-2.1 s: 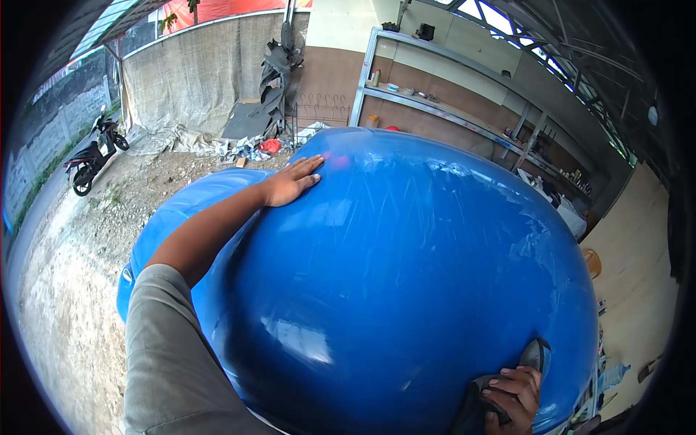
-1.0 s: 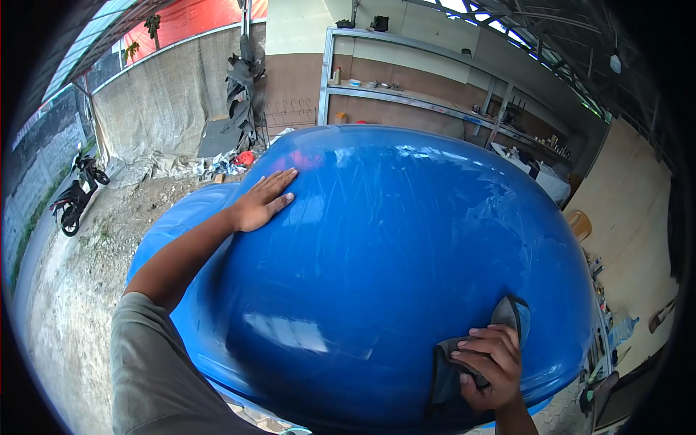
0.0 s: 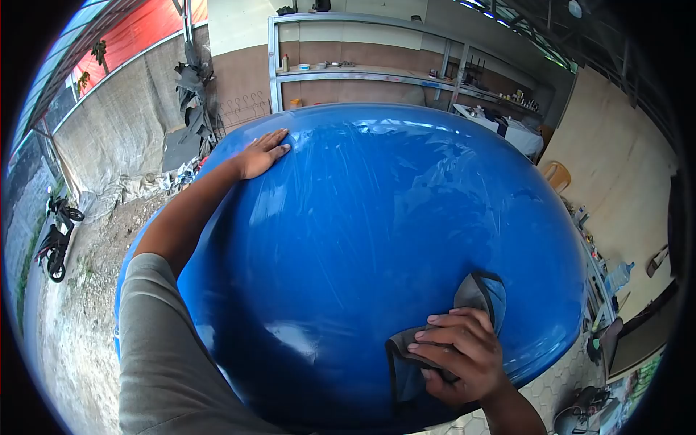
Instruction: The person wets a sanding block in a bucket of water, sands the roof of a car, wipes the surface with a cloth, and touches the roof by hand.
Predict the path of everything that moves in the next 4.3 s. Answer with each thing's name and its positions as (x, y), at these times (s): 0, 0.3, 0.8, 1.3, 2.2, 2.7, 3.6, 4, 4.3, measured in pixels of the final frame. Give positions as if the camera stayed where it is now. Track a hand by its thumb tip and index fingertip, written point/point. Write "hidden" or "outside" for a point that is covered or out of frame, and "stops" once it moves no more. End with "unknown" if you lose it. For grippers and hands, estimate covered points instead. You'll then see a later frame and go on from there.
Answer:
blue and gray microfiber cloth: (446, 337) (449, 340) (458, 327) (461, 338) (476, 338) (500, 287) (522, 277) stops
left hand: (288, 145)/(288, 130) (301, 275)/(310, 221) (337, 156)/(338, 136) (360, 207)/(362, 169) (374, 152)/(359, 130) (406, 317)/(401, 254) (455, 258)/(440, 207) (407, 162)/(391, 140) (408, 147)/(385, 127)
right hand: (425, 369)/(417, 349) (425, 369)/(416, 350) (423, 371)/(413, 348) (425, 374)/(419, 350) (460, 371)/(446, 348) (505, 310)/(486, 302) (515, 309)/(499, 296) stops

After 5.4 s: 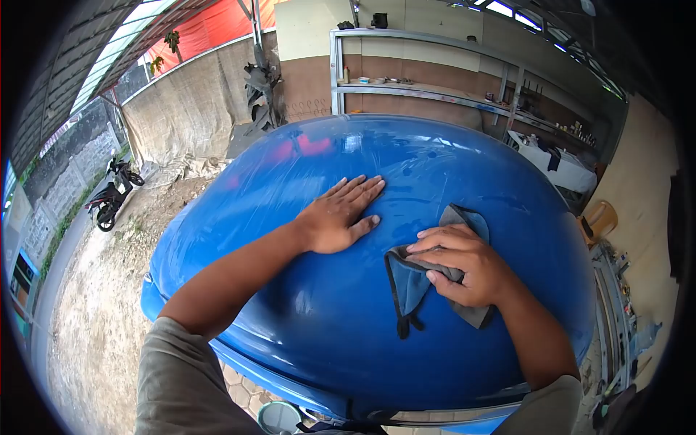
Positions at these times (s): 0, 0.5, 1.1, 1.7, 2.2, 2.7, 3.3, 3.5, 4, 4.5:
blue and gray microfiber cloth: (437, 270) (442, 255) (442, 255) (442, 255) (442, 255) (340, 340) (274, 324) (290, 329) stops
folded dark gray sandpaper: hidden (318, 229) (317, 231) (389, 139) (378, 148) (384, 139) (353, 208) (341, 226) (326, 257) (373, 181)
left hand: (375, 218)/(380, 182) (298, 295)/(294, 246) (303, 330)/(294, 290) (301, 325)/(294, 292) (417, 289)/(425, 228) (357, 372)/(334, 347) (259, 325)/(258, 295) (311, 329)/(279, 292) (303, 329)/(266, 280) (301, 330)/(261, 284)
right hand: (431, 278)/(414, 259) (342, 255)/(327, 211) (332, 241)/(310, 234) (399, 142)/(384, 133) (376, 158)/(369, 148) (385, 143)/(386, 137) (368, 219)/(342, 204) (357, 251)/(329, 231) (349, 278)/(315, 260) (388, 183)/(396, 186)

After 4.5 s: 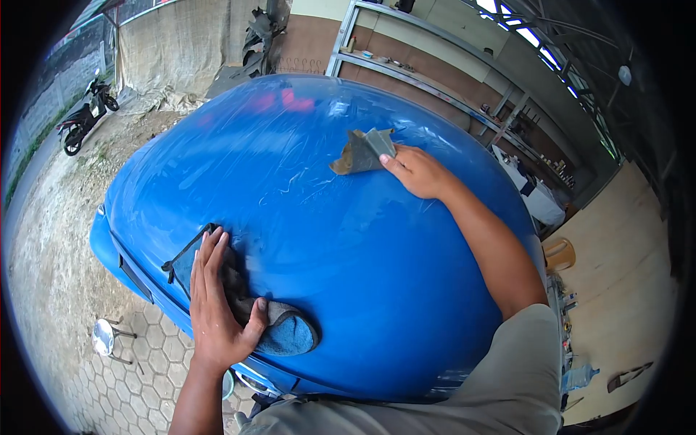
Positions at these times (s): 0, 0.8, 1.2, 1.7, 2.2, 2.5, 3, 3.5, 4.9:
blue and gray microfiber cloth: (245, 299) (252, 301) (250, 302) (250, 305) (249, 309) (237, 332) (197, 428) (171, 415) (274, 254)
folded dark gray sandpaper: (363, 151) (385, 147) (394, 151) (409, 160) (344, 240) (329, 285) (183, 394) (117, 373) (142, 232)
left hand: (259, 299)/(222, 238) (251, 297)/(230, 247) (251, 294)/(229, 246) (252, 298)/(232, 249) (269, 306)/(209, 253) (257, 352)/(248, 315) (149, 398)/(191, 376) (105, 372)/(125, 376) (129, 241)/(141, 228)
right hand: (380, 158)/(384, 163) (387, 169)/(375, 156) (404, 157)/(393, 149) (420, 170)/(409, 161) (356, 278)/(331, 251) (366, 287)/(328, 269) (174, 384)/(179, 369) (184, 402)/(181, 385) (226, 308)/(218, 232)

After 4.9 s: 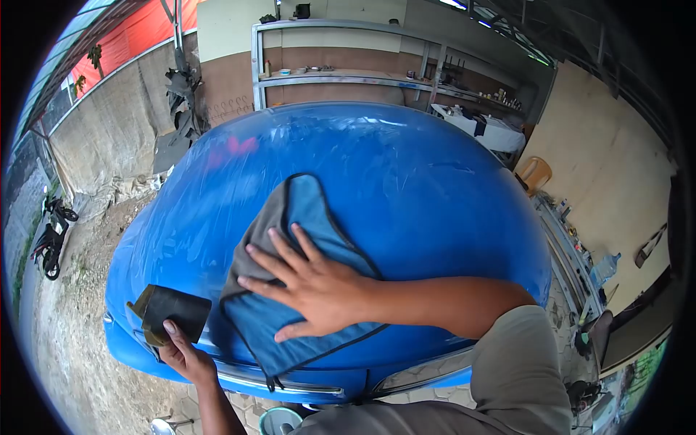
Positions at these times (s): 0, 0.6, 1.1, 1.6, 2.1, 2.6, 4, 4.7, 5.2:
blue and gray microfiber cloth: (299, 277) (470, 163) (351, 123) (216, 242) (412, 192) (414, 131) (315, 310) (146, 258) (269, 122)
folded dark gray sandpaper: (172, 313) (180, 342) (186, 327) (168, 332) (161, 317) (168, 322) (116, 309) (112, 317) (119, 319)
left hand: (165, 326)/(168, 311) (178, 354)/(171, 341) (177, 335)/(175, 313) (163, 340)/(162, 319) (154, 329)/(153, 318) (159, 331)/(158, 315) (112, 321)/(122, 313) (109, 325)/(110, 312) (113, 327)/(118, 309)
right hand: (280, 340)/(245, 280) (463, 149)/(473, 143) (323, 119)/(341, 106) (202, 280)/(182, 239) (399, 184)/(405, 154) (393, 123)/(412, 114) (298, 334)/(320, 272) (130, 275)/(129, 262) (252, 121)/(274, 106)

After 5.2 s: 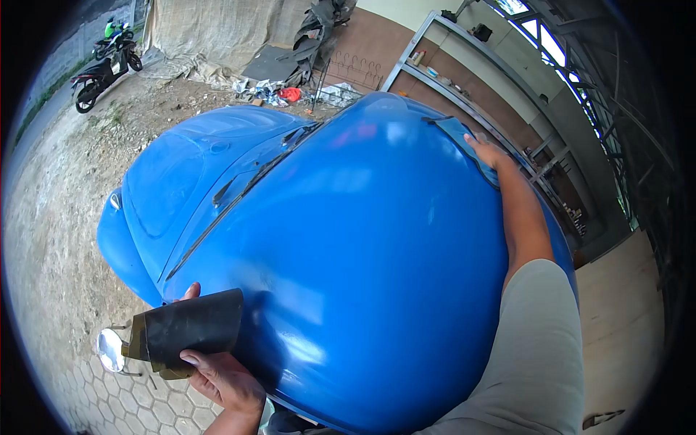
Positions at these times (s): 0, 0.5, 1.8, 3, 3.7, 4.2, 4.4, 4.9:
blue and gray microfiber cloth: (468, 147) (413, 122) (440, 202) (340, 354) (562, 365) (572, 320) (567, 302) (562, 368)
folded dark gray sandpaper: (187, 332) (211, 331) (212, 294) (171, 271) (281, 344) (272, 353) (263, 341) (227, 308)
left hand: (175, 352)/(182, 299) (201, 351)/(197, 302) (209, 325)/(214, 288) (169, 297)/(178, 274) (288, 382)/(268, 339) (287, 389)/(248, 351) (277, 374)/(244, 338) (239, 344)/(208, 309)
right hand: (461, 135)/(476, 132) (396, 109)/(409, 104) (406, 195)/(419, 159) (301, 401)/(281, 372) (564, 362)/(575, 341) (576, 311)/(579, 299) (565, 307)/(568, 274) (557, 377)/(567, 346)

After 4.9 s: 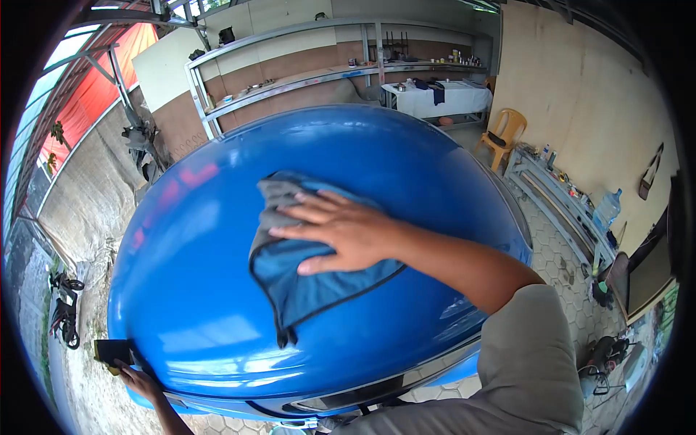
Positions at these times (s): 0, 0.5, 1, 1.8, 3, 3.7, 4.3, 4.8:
blue and gray microfiber cloth: (321, 250) (419, 172) (321, 315) (200, 352) (498, 251) (326, 338) (169, 362) (133, 358)
folded dark gray sandpaper: (113, 352) (113, 351) (113, 352) (118, 347) (117, 348) (145, 409) outside (165, 434)
left hand: (120, 363)/(114, 358) (118, 360)/(113, 355) (117, 360)/(117, 355) (124, 356)/(128, 351) (123, 357)/(125, 350) (146, 422)/(145, 407) outside outside
right hand: (305, 273)/(278, 229) (394, 167)/(406, 141) (329, 360)/(291, 328) (187, 369)/(164, 333) (495, 239)/(513, 225) (306, 352)/(293, 313) (168, 378)/(145, 358) (133, 379)/(123, 364)

